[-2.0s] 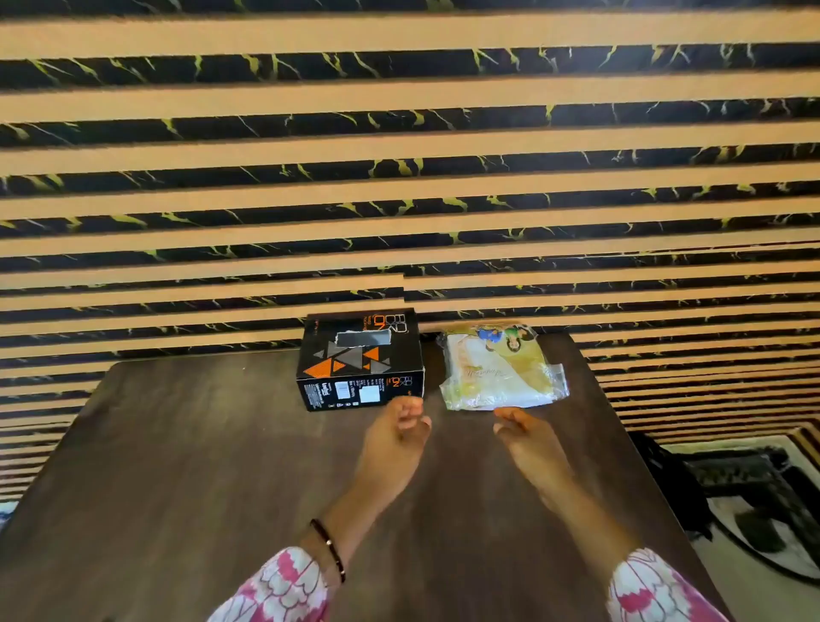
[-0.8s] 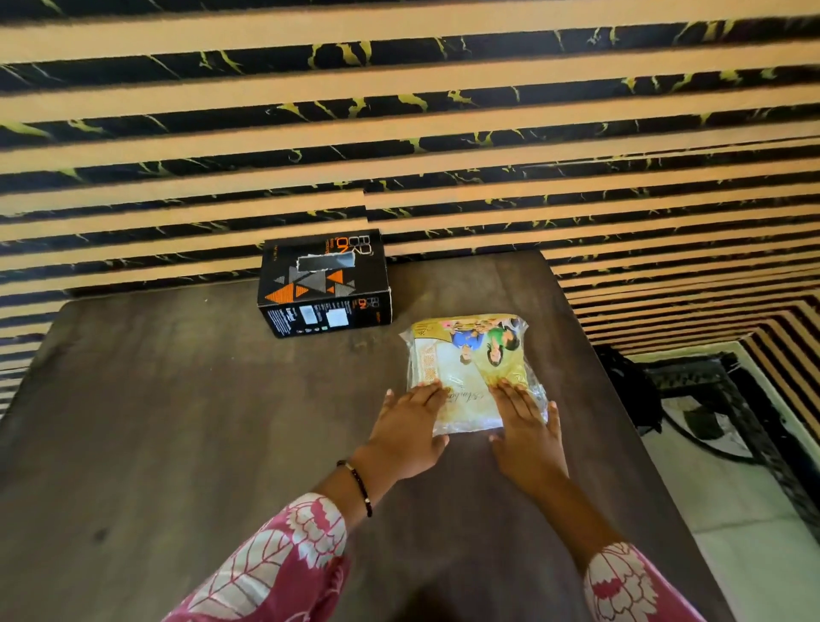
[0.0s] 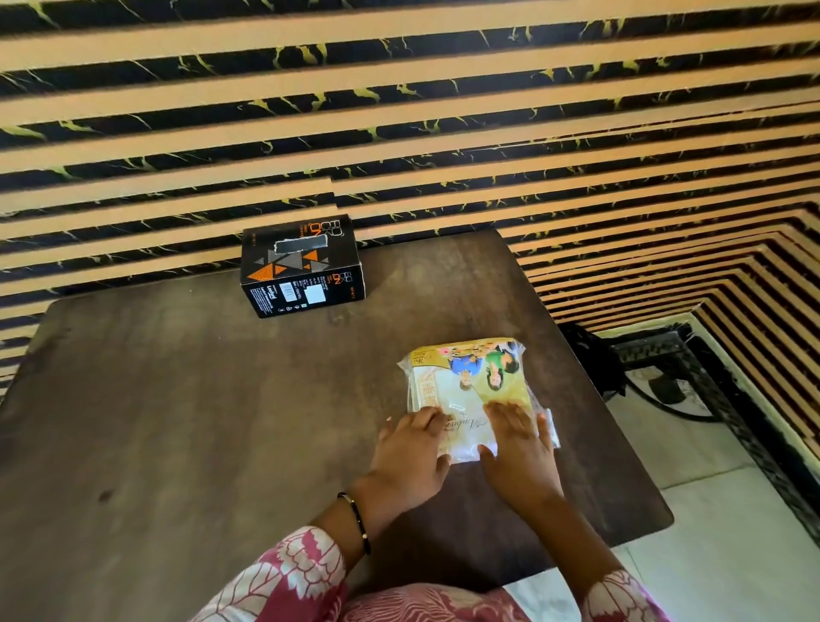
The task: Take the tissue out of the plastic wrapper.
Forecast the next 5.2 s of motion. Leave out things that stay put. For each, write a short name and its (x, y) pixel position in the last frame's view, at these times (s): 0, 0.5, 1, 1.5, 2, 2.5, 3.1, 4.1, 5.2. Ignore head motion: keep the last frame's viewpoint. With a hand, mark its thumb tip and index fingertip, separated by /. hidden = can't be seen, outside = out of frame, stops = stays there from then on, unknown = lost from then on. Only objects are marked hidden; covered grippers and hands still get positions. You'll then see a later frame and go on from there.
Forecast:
clear and yellow printed plastic wrapper: (471, 395) (471, 393) (465, 380) (467, 384) (450, 371) (457, 376) (456, 374) (457, 372) (484, 426)
stack of white tissues with orange border: (469, 404) (469, 402) (462, 389) (463, 392) (451, 379) (448, 368) (448, 367) (451, 360) (479, 421)
left hand: (448, 453)/(445, 407) (464, 442)/(458, 391) (465, 430)/(449, 365) (467, 433)/(449, 367) (466, 414)/(432, 352) (489, 443)/(476, 406) (481, 445)/(467, 424) (499, 389)/(499, 390) (425, 374)/(425, 391)
right hand: (477, 434)/(488, 392) (471, 408)/(489, 397) (472, 395)/(469, 398) (458, 401)/(462, 404) (473, 383)/(477, 379) (522, 469)/(507, 469) (521, 445)/(516, 451) (480, 413)/(478, 416) (528, 435)/(496, 416)

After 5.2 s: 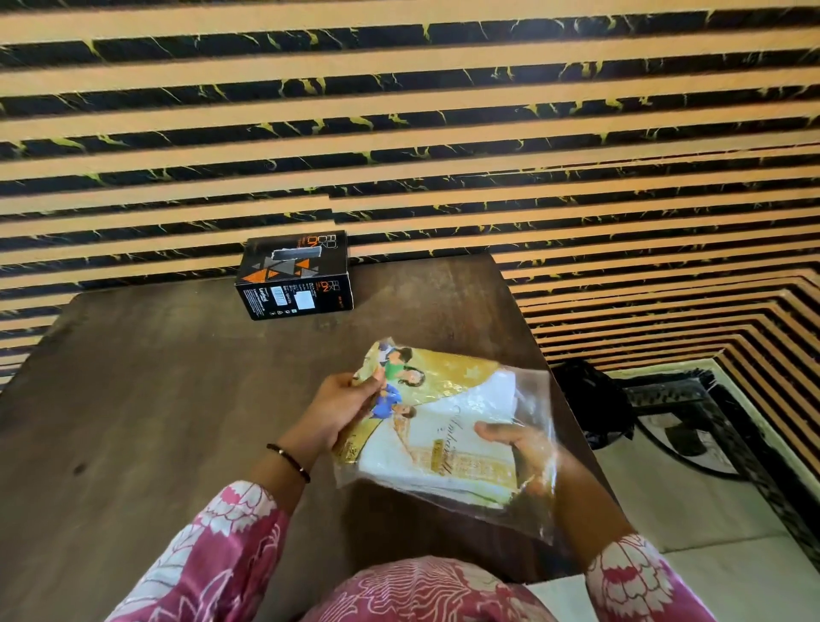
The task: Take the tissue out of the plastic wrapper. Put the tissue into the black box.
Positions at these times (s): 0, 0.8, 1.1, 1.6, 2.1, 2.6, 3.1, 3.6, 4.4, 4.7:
clear and yellow printed plastic wrapper: (442, 432) (339, 412) (324, 421) (313, 423) (123, 453) (66, 460) (49, 460) stops
stack of white tissues with orange border: (442, 430) (510, 404) (499, 407) stops
black box with orange and grey triangles: (295, 273) (295, 273) (295, 273) (295, 273) (295, 273) (295, 273) (295, 273) (295, 273) (284, 332) (281, 383)
left hand: (385, 373)/(386, 391) (268, 428)/(272, 444) (261, 458)/(260, 460) (271, 487)/(272, 445) (29, 545)/(45, 488) outside (74, 406)/(93, 392) (234, 296)/(220, 281) (228, 371)/(221, 351) (205, 439)/(196, 409)
right hand: (471, 435)/(453, 421) (508, 418)/(509, 404) (427, 476)/(419, 479) (299, 478)/(327, 414) (75, 523)/(151, 444) (52, 503)/(77, 446) (194, 399)/(208, 375) (325, 287)/(350, 270) (321, 366)/(339, 334) (331, 436)/(342, 397)

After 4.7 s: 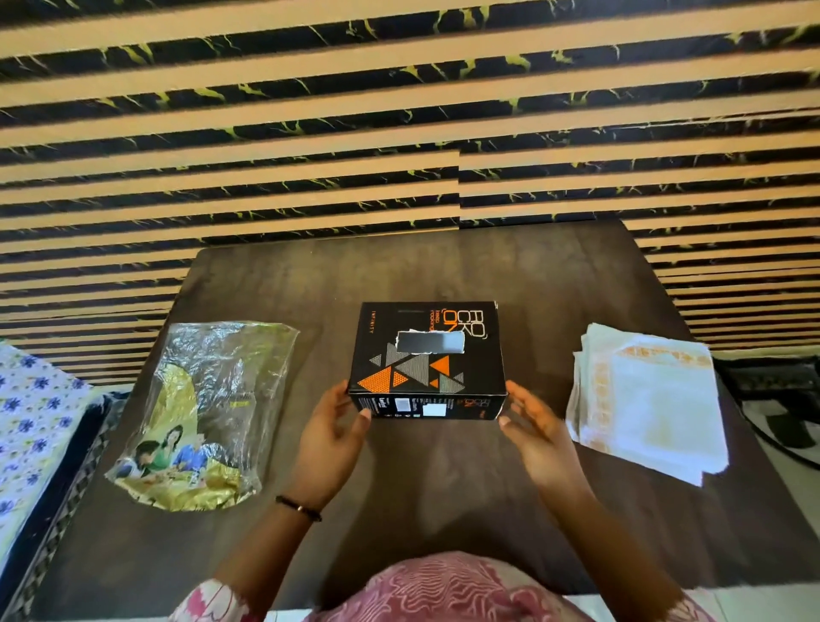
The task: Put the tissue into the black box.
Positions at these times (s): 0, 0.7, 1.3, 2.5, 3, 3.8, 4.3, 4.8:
black box with orange and grey triangles: (428, 358) (427, 374) (428, 375) (396, 382) stops
left hand: (370, 411)/(353, 380) (488, 372)/(467, 326) (489, 372)/(468, 324) (456, 381)/(436, 330) (473, 393)/(437, 332) (474, 441)/(448, 343) (475, 428)/(446, 340) (476, 432)/(446, 345)
right hand: (498, 419)/(503, 379) (511, 346)/(504, 320) (510, 315)/(496, 319) (509, 387)/(485, 383) (493, 470)/(466, 452) (484, 344)/(476, 322) (462, 326)/(448, 326) (507, 352)/(495, 332)

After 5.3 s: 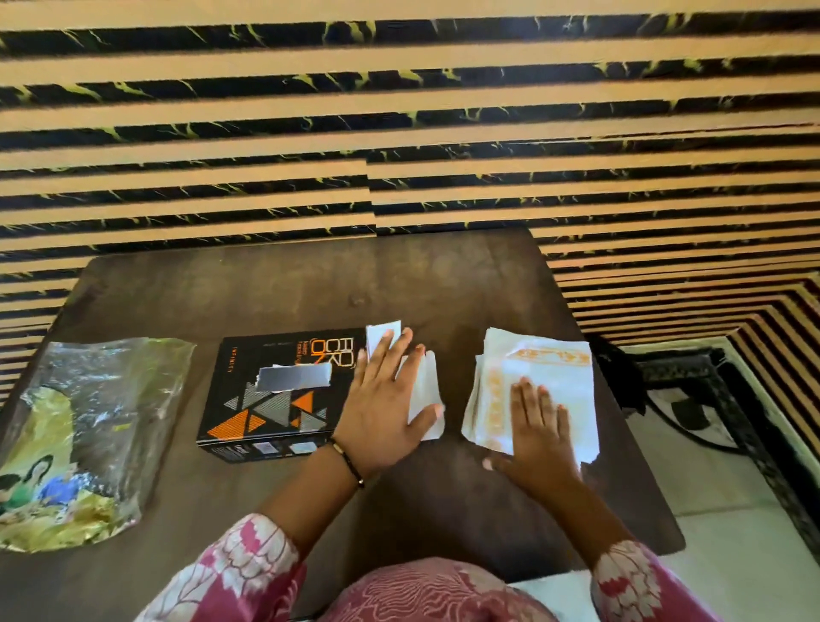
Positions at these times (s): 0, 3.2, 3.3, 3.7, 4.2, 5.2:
stack of white tissues with orange border: (534, 395) hidden (443, 390) (429, 367) (427, 377) (421, 400)
left hand: (441, 400)/(422, 340) (383, 418)/(355, 348) (382, 421)/(356, 347) (376, 421)/(358, 346) (376, 428)/(390, 383) (377, 424)/(374, 359)

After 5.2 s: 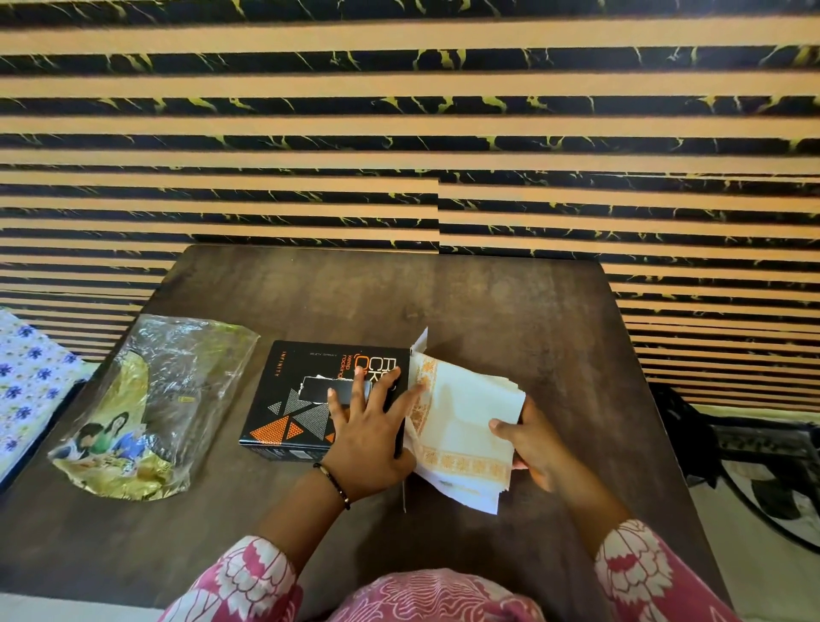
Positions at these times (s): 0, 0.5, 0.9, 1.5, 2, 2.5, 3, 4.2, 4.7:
stack of white tissues with orange border: (461, 427) (452, 431) (446, 424) (440, 421) (426, 415) (402, 413) (328, 390) stops
left hand: (413, 444)/(419, 378) (414, 446)/(393, 363) (414, 444)/(395, 360) (429, 445)/(402, 367) (442, 449)/(412, 376) (444, 452)/(408, 379) (438, 484)/(410, 375) (418, 407)/(421, 373) (408, 387)/(402, 355)
right hand: (491, 421)/(493, 394) (478, 413)/(461, 387) (459, 386)/(468, 392) (471, 418)/(476, 400) (462, 434)/(465, 425) (432, 436)/(419, 426) (461, 389)/(463, 351) (440, 424)/(448, 389) (416, 428)/(423, 384)

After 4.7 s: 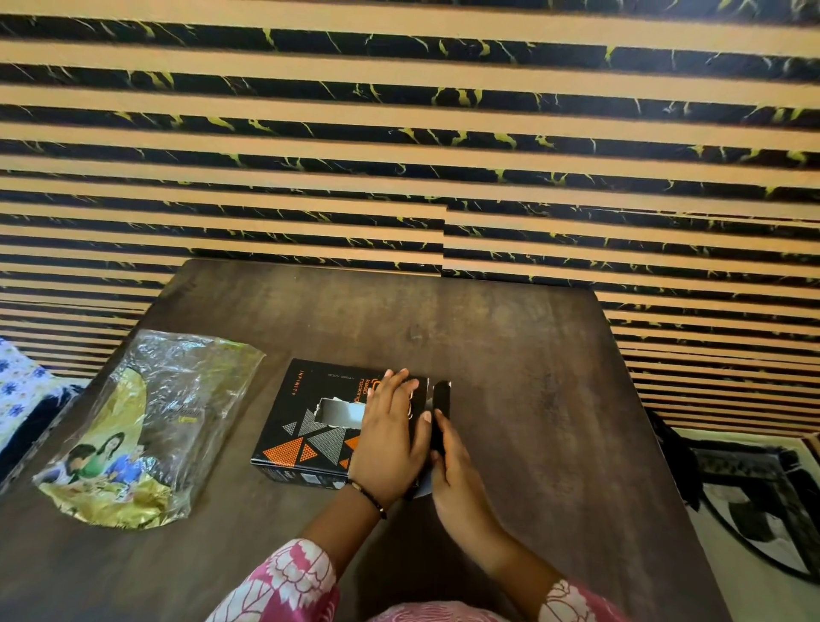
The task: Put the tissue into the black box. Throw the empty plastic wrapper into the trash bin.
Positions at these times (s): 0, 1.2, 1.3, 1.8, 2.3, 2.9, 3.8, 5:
clear and yellow printed plastic wrapper: (154, 426) (154, 426) (154, 426) (154, 426) (154, 426) (154, 426) (154, 426) (381, 427)
stack of white tissues with orange border: (351, 413) (355, 411) (353, 408) (368, 309) (377, 258) (380, 253) (375, 260) (375, 260)
black box with orange and grey triangles: (343, 423) (343, 421) (345, 419) (367, 325) (373, 273) (378, 266) (372, 279) (372, 279)
left hand: (426, 410)/(417, 378) (322, 414)/(316, 382) (325, 417)/(316, 385) (351, 328)/(342, 303) (363, 273)/(354, 254) (367, 263)/(357, 242) (270, 470)/(251, 428) (302, 479)/(294, 419)
right hand: (429, 452)/(436, 407) (367, 442)/(391, 391) (359, 432)/(392, 390) (383, 331)/(405, 302) (391, 277)/(409, 253) (397, 267)/(410, 243) (382, 533)/(386, 478) (388, 478)/(381, 447)

